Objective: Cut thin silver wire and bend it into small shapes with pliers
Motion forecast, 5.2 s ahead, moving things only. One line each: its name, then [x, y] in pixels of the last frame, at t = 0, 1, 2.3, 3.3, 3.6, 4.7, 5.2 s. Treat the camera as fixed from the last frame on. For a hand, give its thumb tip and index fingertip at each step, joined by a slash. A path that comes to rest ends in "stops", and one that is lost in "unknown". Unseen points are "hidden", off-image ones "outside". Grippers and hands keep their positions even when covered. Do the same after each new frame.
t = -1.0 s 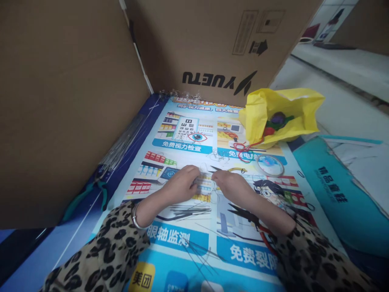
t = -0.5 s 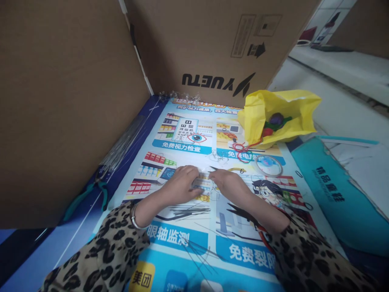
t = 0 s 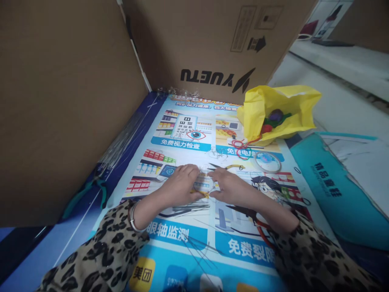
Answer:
thin silver wire loop: [205, 183] [204, 184] [203, 180] [206, 175] [205, 176] stops
left hand: [202, 196]/[203, 175] [191, 184]/[204, 175] [184, 181]/[203, 171] [202, 168]/[202, 172] [200, 165]/[200, 168] [202, 164]/[199, 166] [207, 170]/[207, 171]
right hand: [213, 193]/[207, 178] [220, 186]/[205, 174] [218, 184]/[209, 173] [215, 181]/[209, 169] [215, 171]/[214, 176] [213, 172]/[216, 181] [214, 173]/[217, 181]

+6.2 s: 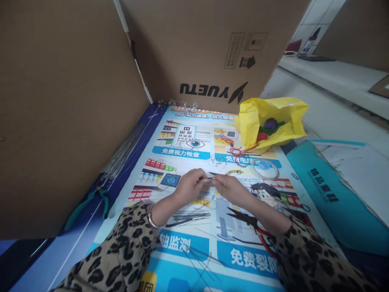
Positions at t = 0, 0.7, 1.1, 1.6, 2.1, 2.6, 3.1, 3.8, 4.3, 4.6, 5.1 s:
yellow-handled needle-nose pliers: [226, 174] [226, 178] [224, 176] [226, 167] [217, 176] [218, 174] [218, 171] [218, 172] [216, 176] [216, 173] [222, 172]
thin silver wire loop: [207, 187] [205, 182] [203, 180] [203, 179] [205, 181] [206, 180] [207, 182] [207, 181] [206, 183] [206, 182] [204, 178]
left hand: [207, 180]/[207, 183] [199, 171]/[198, 173] [198, 169]/[196, 170] [197, 169]/[198, 172] [202, 170]/[200, 174] [205, 173]/[200, 173] [208, 179]/[203, 175] [209, 179]/[203, 174] [205, 184]/[208, 177] [206, 183]/[205, 176] [204, 173]/[198, 170]
right hand: [214, 181]/[218, 190] [230, 189]/[224, 171] [231, 181]/[226, 177] [224, 172]/[224, 168] [214, 181]/[214, 176] [215, 178]/[215, 176] [214, 173]/[214, 174] [213, 176]/[214, 174] [212, 177]/[213, 180] [211, 176]/[212, 177] [217, 175]/[217, 169]

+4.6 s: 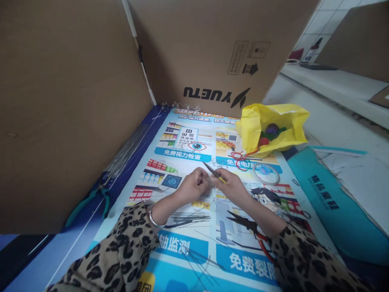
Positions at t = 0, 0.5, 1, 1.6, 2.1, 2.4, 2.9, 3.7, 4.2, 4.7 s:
left hand: [207, 185]/[206, 179] [205, 176]/[200, 173] [201, 176]/[199, 172] [203, 176]/[200, 172] stops
right hand: [212, 178]/[213, 180] [218, 178]/[218, 172] [220, 181]/[223, 177] [220, 181]/[222, 176] [220, 182]/[221, 176] [220, 181]/[222, 177] [224, 178]/[223, 176] [224, 179]/[222, 177] stops

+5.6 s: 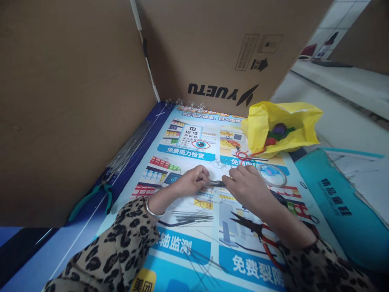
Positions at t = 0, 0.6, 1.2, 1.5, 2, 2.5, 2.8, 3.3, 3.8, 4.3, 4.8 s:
yellow-handled needle-nose pliers: [224, 184] [224, 184] [225, 181] [225, 180] [224, 179] [229, 175] [227, 179] stops
left hand: [209, 183]/[207, 178] [210, 183]/[207, 178] [208, 181]/[205, 174] [208, 179]/[204, 172] [208, 178]/[203, 171] [211, 175]/[204, 171] [211, 176]/[205, 172] [211, 178]/[205, 173] [209, 179]/[204, 173] [209, 180]/[204, 173] [210, 176]/[203, 172]
right hand: [229, 182]/[229, 183] [230, 182]/[229, 183] [230, 179]/[229, 180] [230, 179]/[228, 178] [230, 178]/[227, 176] [237, 174]/[232, 169] [236, 178]/[232, 174] [232, 179]/[229, 176] [231, 179]/[230, 178] [231, 179]/[229, 180] [229, 179]/[225, 179]

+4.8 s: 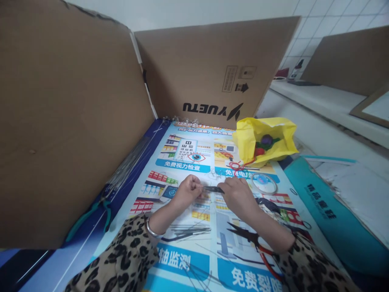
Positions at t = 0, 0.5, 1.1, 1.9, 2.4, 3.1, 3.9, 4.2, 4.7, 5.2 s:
yellow-handled needle-nose pliers: [220, 190] [221, 186] [218, 191] [217, 192] [217, 191] [224, 200] [225, 198] [229, 195] hidden hidden
thin silver wire loop: [206, 194] [208, 196] [209, 200] [204, 200] [199, 199] [203, 204] [197, 198] [199, 199] [206, 198] [206, 196]
left hand: [206, 187]/[199, 183] [210, 191]/[205, 189] [212, 194]/[208, 197] [208, 191]/[204, 193] [197, 188]/[199, 188] [197, 203]/[197, 205] [191, 187]/[191, 187] [190, 183]/[193, 185] [204, 213]/[207, 210] [198, 206]/[206, 206]
right hand: [224, 189]/[220, 189] [213, 191]/[214, 194] [213, 196]/[215, 200] [212, 195]/[218, 200] [213, 194]/[215, 193] [224, 204]/[226, 200] [225, 202]/[226, 199] [227, 200]/[231, 195] [214, 200]/[218, 203] [214, 192]/[215, 196]

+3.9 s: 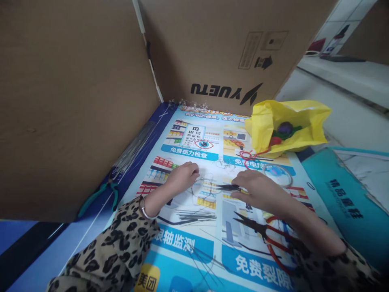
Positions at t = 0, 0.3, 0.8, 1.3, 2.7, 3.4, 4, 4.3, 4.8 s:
yellow-handled needle-nose pliers: [234, 188] [237, 185] hidden hidden [249, 184] stops
thin silver wire loop: [203, 187] [206, 188] [213, 187] [213, 185] [210, 183] [209, 186] [203, 185] [205, 184] [209, 185]
left hand: [197, 174]/[197, 174] [197, 171]/[200, 173] [210, 202]/[213, 199] [205, 194]/[212, 194] [203, 187]/[211, 181] [203, 187]/[208, 187] [201, 172]/[201, 170] [203, 173]/[203, 174] [206, 174]/[211, 175]
right hand: [233, 192]/[235, 189] [235, 190]/[239, 185] [221, 189]/[225, 192] [222, 181]/[223, 185] [215, 181]/[215, 180] [215, 182]/[215, 179] [212, 180]/[213, 179] [211, 178]/[212, 179] [213, 178]/[213, 176]

